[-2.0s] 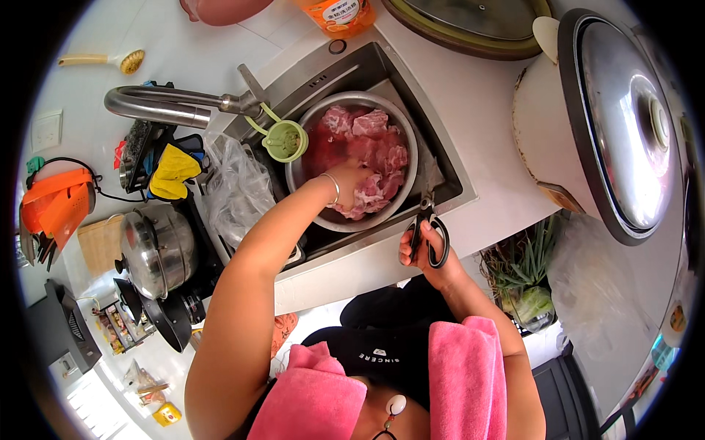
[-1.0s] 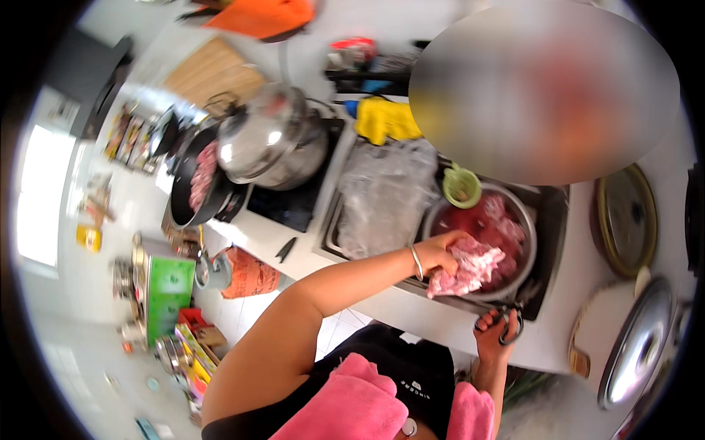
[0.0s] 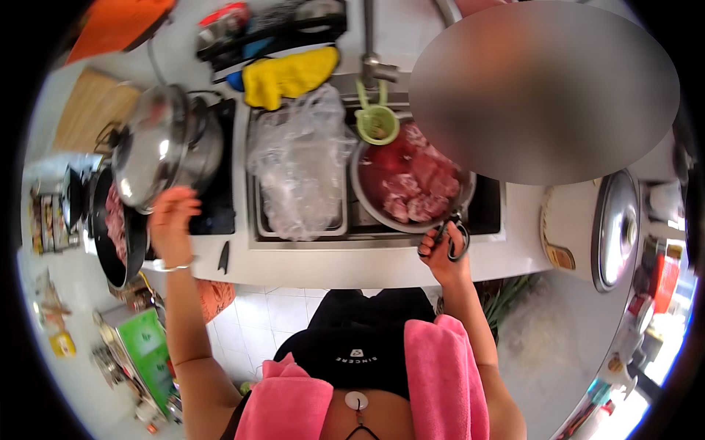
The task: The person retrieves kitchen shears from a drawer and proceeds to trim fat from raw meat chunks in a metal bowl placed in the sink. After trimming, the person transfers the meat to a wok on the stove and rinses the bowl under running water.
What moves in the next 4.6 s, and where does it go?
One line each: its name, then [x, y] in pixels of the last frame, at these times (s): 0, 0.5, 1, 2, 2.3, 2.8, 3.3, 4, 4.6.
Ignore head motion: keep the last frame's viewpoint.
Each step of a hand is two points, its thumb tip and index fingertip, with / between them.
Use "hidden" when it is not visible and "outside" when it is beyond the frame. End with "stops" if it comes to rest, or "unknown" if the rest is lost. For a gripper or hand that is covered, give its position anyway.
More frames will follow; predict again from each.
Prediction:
black-handled kitchen shears: [454, 220] [477, 236] [469, 232] [453, 231] [432, 220] [453, 216] [479, 234] [484, 227] [472, 234]
handful of raw meat chunks: hidden hidden [390, 165] [332, 191] [94, 245] hidden hidden hidden hidden
left hand: [185, 205]/[184, 192] [399, 197]/[398, 176] [395, 171]/[390, 159] [322, 190]/[333, 167] [75, 252]/[81, 233] [312, 191]/[315, 180] [398, 186]/[397, 172] [416, 175]/[419, 161] [389, 168]/[388, 162]
right hand: [453, 222]/[435, 234] [471, 244]/[455, 253] [465, 238]/[449, 251] [459, 226]/[446, 232] [434, 216]/[419, 230] [453, 219]/[437, 230] [476, 243]/[459, 252] [480, 235]/[464, 242] [467, 242]/[452, 252]

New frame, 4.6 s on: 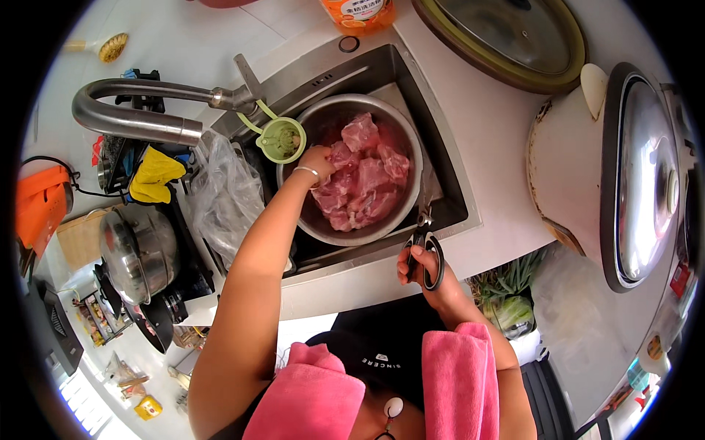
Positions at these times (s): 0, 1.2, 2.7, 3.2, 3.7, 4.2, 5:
black-handled kitchen shears: [424, 231] [398, 234] [379, 207] [495, 219] [500, 206] [497, 198] [500, 201]
handful of raw meat chunks: hidden [343, 190] [309, 220] [384, 188] [385, 195] [356, 195] [322, 238]
left hand: [333, 166]/[332, 159] [343, 204]/[338, 178] [307, 234]/[313, 216] [388, 204]/[371, 174] [393, 206]/[378, 180] [348, 211]/[339, 170] [315, 258]/[319, 206]
right hand: [416, 245]/[404, 260] [407, 240]/[384, 269] [394, 216]/[381, 245] [479, 245]/[501, 252] [491, 232]/[516, 225] [482, 226]/[495, 211] [427, 226]/[428, 218]

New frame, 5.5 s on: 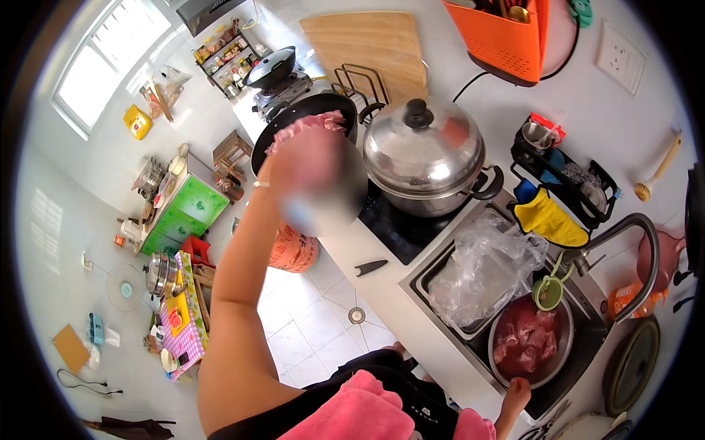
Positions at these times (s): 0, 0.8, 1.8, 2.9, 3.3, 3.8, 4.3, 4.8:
large bunch of raw meat chunks: [527, 339] [527, 339] [516, 341] [504, 346] [521, 344] [573, 345] [556, 362] [336, 123]
left hand: [305, 144]/[312, 142] [503, 342]/[513, 333] [522, 331]/[532, 310] [507, 341]/[515, 325] [527, 340]/[540, 325] [571, 352]/[591, 316] [548, 372]/[582, 338] [313, 145]/[320, 82]
right hand: [515, 381]/[516, 380] [516, 389]/[517, 388] [539, 337]/[539, 334] [517, 347]/[510, 342] [531, 347]/[528, 341] [580, 346]/[582, 337] [555, 367]/[564, 358] [339, 133]/[370, 105]

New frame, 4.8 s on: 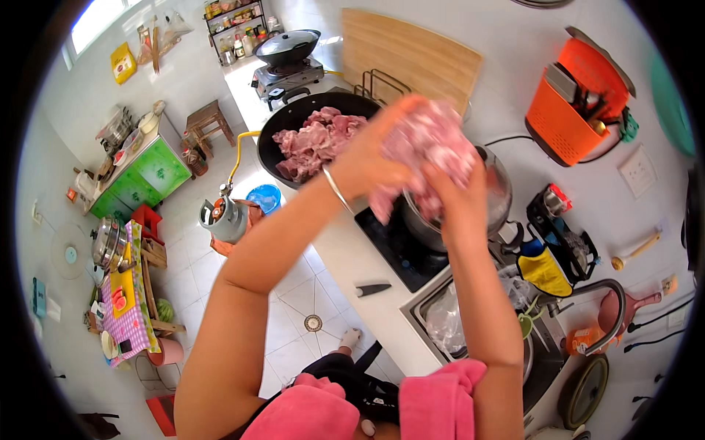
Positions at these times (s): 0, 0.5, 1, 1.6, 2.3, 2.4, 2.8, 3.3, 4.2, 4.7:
stainless steel bowl: [515, 352] [515, 352] [515, 352] [515, 352] [515, 352] [515, 352] [515, 352] [515, 352] [515, 352] [492, 357]
large bunch of raw meat chunks: [426, 154] [337, 142] hidden hidden hidden hidden hidden hidden hidden hidden
small bunch of raw meat chunks: hidden hidden [517, 332] [481, 357] [515, 363] [517, 362] [537, 380] [463, 144] hidden hidden
left hand: [407, 173]/[423, 103] [308, 161]/[322, 138] [440, 308]/[456, 306] [464, 350]/[486, 337] [498, 368]/[512, 347] [506, 369]/[514, 351] [525, 389]/[543, 364] [460, 163]/[442, 111] [343, 160]/[355, 150] [463, 367]/[471, 358]
right hand: [429, 166]/[452, 144] [363, 111]/[372, 118] [541, 279]/[530, 278] [470, 362]/[480, 354] [509, 367]/[503, 356] [508, 368]/[502, 358] [533, 386]/[533, 375] [463, 157]/[473, 127] [414, 172]/[408, 167] [513, 380]/[515, 378]

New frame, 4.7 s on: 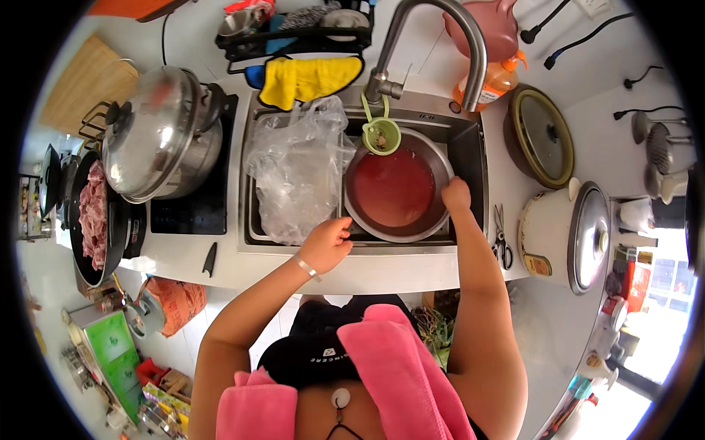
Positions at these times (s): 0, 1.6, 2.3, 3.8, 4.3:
stainless steel bowl: [399, 185] [401, 189] [416, 188] [424, 200] [429, 203]
left hand: [348, 241]/[350, 223] [374, 196]/[379, 193] [273, 222]/[272, 210] [382, 231]/[378, 231] [390, 223]/[386, 227]
right hand: [447, 186]/[448, 182] [429, 196]/[431, 177] [464, 187]/[465, 179] [435, 113]/[439, 84] [431, 119]/[429, 106]

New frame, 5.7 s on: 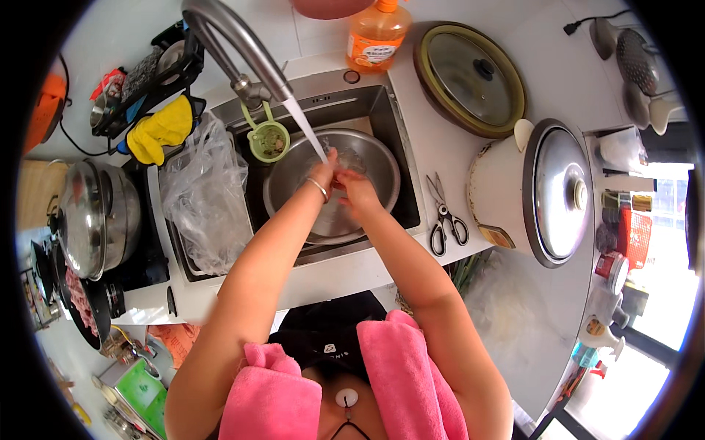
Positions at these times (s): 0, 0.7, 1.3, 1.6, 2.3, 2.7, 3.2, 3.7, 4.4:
black-handled kitchen shears: [443, 214] [443, 211] [359, 180] [349, 183] [447, 200] [444, 212] stops
stainless steel bowl: [332, 186] [332, 186] [329, 187] [329, 185] [334, 185] [337, 187] [342, 188] [323, 213] [336, 217]
left hand: [334, 148]/[338, 162] [295, 212]/[291, 203] [295, 221]/[290, 211] [292, 226]/[288, 216] [291, 224]/[288, 221] [303, 224]/[296, 225] [297, 242]/[288, 247] [287, 271]/[287, 256] [301, 276]/[302, 264]
right hand: [339, 177]/[333, 174] [445, 235]/[459, 215] [383, 200]/[382, 172] [367, 194]/[367, 190] [447, 226]/[460, 206] [419, 219]/[426, 203] [449, 180]/[453, 162] [318, 85]/[293, 65] [369, 129]/[376, 93]

